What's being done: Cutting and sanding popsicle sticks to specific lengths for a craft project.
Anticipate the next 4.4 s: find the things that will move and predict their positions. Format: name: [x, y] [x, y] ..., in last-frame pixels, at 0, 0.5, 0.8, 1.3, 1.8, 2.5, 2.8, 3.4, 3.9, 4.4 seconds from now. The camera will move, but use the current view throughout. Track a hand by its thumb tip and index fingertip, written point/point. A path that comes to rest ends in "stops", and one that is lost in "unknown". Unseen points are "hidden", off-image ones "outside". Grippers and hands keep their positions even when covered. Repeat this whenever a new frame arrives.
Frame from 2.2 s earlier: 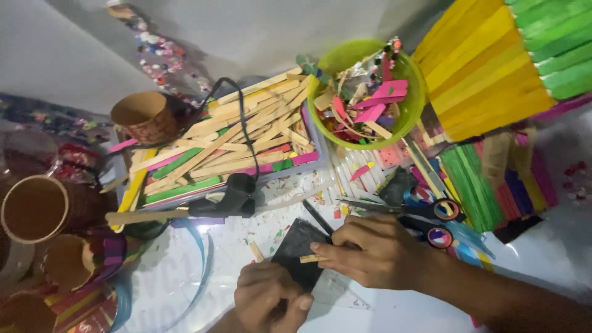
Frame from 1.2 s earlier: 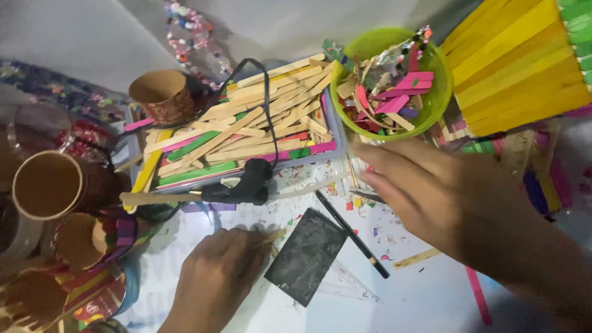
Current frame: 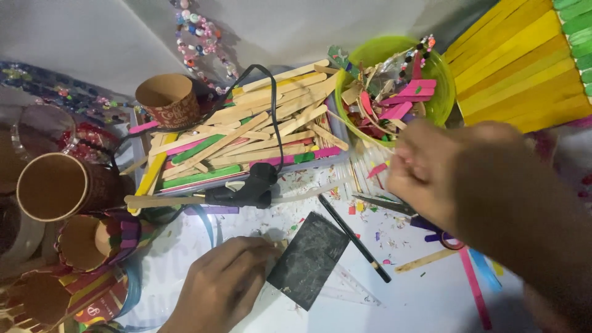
plain wooden popsicle stick: hidden [369, 259] [331, 265] [312, 253] [333, 229] [345, 194] [349, 180] stops
stained wooden popsicle stick: [426, 260] [426, 260] [426, 260] [426, 260] [402, 266] [390, 253] [380, 228] [348, 229] [332, 225] [333, 220]
black-handled scissors: [407, 213] [407, 213] [407, 213] [407, 213] [407, 213] [407, 213] [407, 213] [418, 218] [431, 222] [478, 232]
left hand: [263, 266]/[276, 254] [355, 275]/[361, 260] [338, 257]/[341, 250] [322, 236]/[321, 227] [324, 240]/[335, 227] [360, 203]/[378, 168] [373, 232]/[386, 233] [349, 226]/[357, 221] [332, 236]/[340, 214] [332, 232]/[339, 223]
right hand: [396, 164]/[415, 169] [385, 260]/[396, 261] [419, 219]/[409, 198] [446, 243]/[427, 213] [410, 272]/[401, 265] [392, 238]/[385, 205] [396, 228]/[398, 224] [455, 248]/[429, 221] [472, 251]/[450, 217] [479, 276]/[462, 211]

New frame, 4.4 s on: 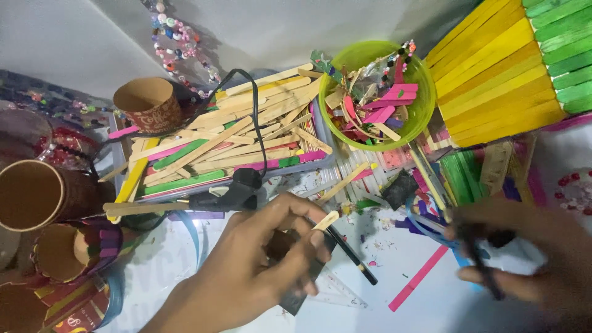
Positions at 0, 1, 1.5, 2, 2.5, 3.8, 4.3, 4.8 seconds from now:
stained wooden popsicle stick: [317, 229] [313, 226] [313, 222] [313, 221] [316, 222] [317, 227] [311, 228] [294, 238]
black-handled scissors: [462, 236] [351, 244] [349, 243] [347, 239] [345, 238] [360, 240] [394, 174] [380, 239]
left hand: [318, 240]/[325, 230] [311, 231]/[330, 224] [309, 227]/[330, 218] [310, 227]/[332, 217] [312, 228]/[333, 220] [314, 232]/[335, 224] [291, 237]/[333, 211] [286, 247]/[327, 221]
right hand: [464, 279]/[447, 215] [364, 301]/[347, 213] [364, 298]/[346, 213] [358, 296]/[343, 210] [351, 294]/[341, 212] [355, 278]/[357, 203] [386, 215]/[402, 130] [399, 300]/[389, 230]

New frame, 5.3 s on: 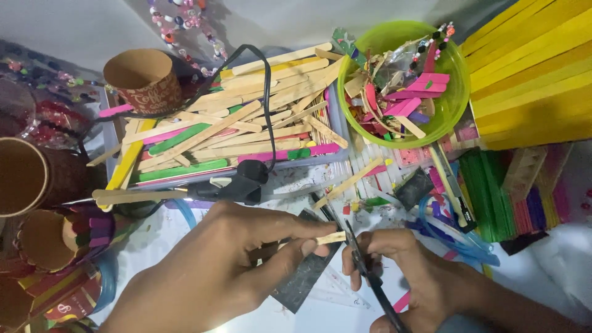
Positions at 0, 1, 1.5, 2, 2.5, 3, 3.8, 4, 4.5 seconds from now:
black-handled scissors: [364, 268] [359, 260] [358, 256] [359, 253] [360, 257] [356, 253] [390, 231] [386, 235] [413, 208]
left hand: [306, 246]/[339, 229] [309, 243]/[344, 222] [310, 243]/[345, 224] [312, 244]/[348, 224] [309, 246]/[347, 226] [309, 244]/[347, 224] [308, 248]/[351, 213] [318, 249]/[346, 232] [310, 254]/[341, 240]
right hand: [376, 326]/[358, 251] [367, 320]/[362, 235] [365, 319]/[359, 236] [359, 321]/[367, 236] [369, 321]/[361, 251] [360, 316]/[367, 236] [385, 305]/[398, 225] [381, 307]/[393, 227] [432, 268]/[441, 240]

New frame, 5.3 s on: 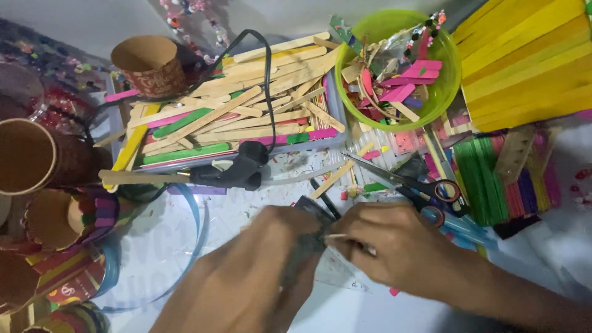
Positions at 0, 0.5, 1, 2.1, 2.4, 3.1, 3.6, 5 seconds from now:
stained wooden popsicle stick: [352, 241] [341, 238] [370, 237] [355, 234] [349, 233] [349, 234] [393, 201] [378, 245]
black sandpaper piece: [310, 236] [307, 238] [332, 250] [333, 246] [333, 246] [333, 247] [332, 240] [332, 247]
left hand: [307, 262]/[310, 243] [306, 258]/[312, 228] [338, 265]/[334, 230] [336, 256]/[335, 241] [337, 259]/[334, 244] [337, 258]/[336, 242] [344, 246]/[334, 235] [332, 237]/[337, 226]
right hand: [330, 246]/[330, 239] [326, 226]/[339, 232] [349, 224]/[350, 220] [341, 223]/[344, 222] [338, 223]/[341, 221] [340, 222]/[346, 227] [361, 220]/[347, 232] [351, 223]/[352, 221]

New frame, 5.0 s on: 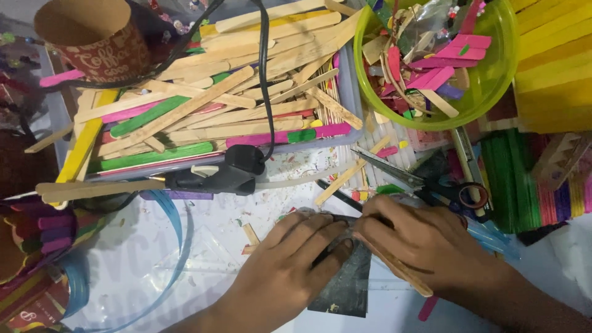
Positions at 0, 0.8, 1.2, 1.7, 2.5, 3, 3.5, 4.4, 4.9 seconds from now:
stained wooden popsicle stick: [393, 264] [364, 260] [366, 259] [424, 235] [416, 264] [337, 264] [334, 277] [356, 278] [327, 268]
black pen: [340, 196] [340, 196] [340, 196] [340, 196] [340, 196] [340, 196] [340, 196] [358, 207] [534, 306]
left hand: [341, 255]/[347, 243] [341, 264]/[344, 251] [341, 272]/[342, 256] [343, 266]/[338, 256] [350, 275]/[343, 265] [333, 271]/[333, 254] [339, 268]/[327, 262] [348, 294]/[374, 250] [331, 262]/[339, 231]
right hand: [362, 236]/[362, 232] [352, 233]/[364, 244] [347, 232]/[362, 246] [360, 246]/[344, 241] [381, 270]/[349, 242] [348, 289]/[357, 272] [346, 298]/[341, 289] [389, 237]/[380, 209] [527, 301]/[477, 299]

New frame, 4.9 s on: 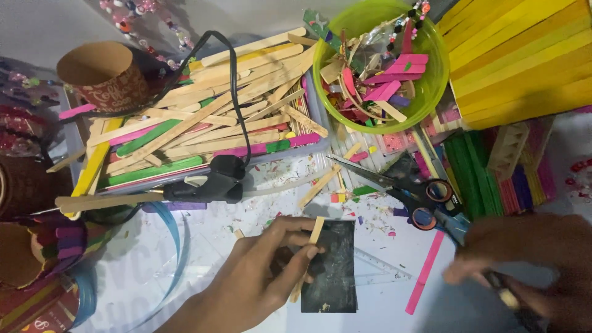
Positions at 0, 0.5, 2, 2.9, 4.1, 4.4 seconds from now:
stained wooden popsicle stick: [307, 259] [305, 252] [335, 257] [328, 224] stops
black sandpaper piece: [329, 266] [329, 266] [323, 247] [329, 231] [324, 226] [324, 226]
black pen: [495, 282] [390, 261] [413, 232] [340, 232] [344, 245] [346, 244]
clear plastic set square: [375, 269] [375, 269] [365, 218] hidden hidden hidden
left hand: [310, 253]/[317, 226] [308, 252]/[314, 206] [319, 238]/[311, 242] [301, 228]/[292, 231] [328, 281]/[326, 250] [337, 288]/[331, 251]
right hand: [482, 275]/[443, 279] [384, 279]/[386, 258] [400, 258]/[380, 210] [351, 241]/[339, 226] [358, 243]/[340, 223] [351, 248]/[343, 217]

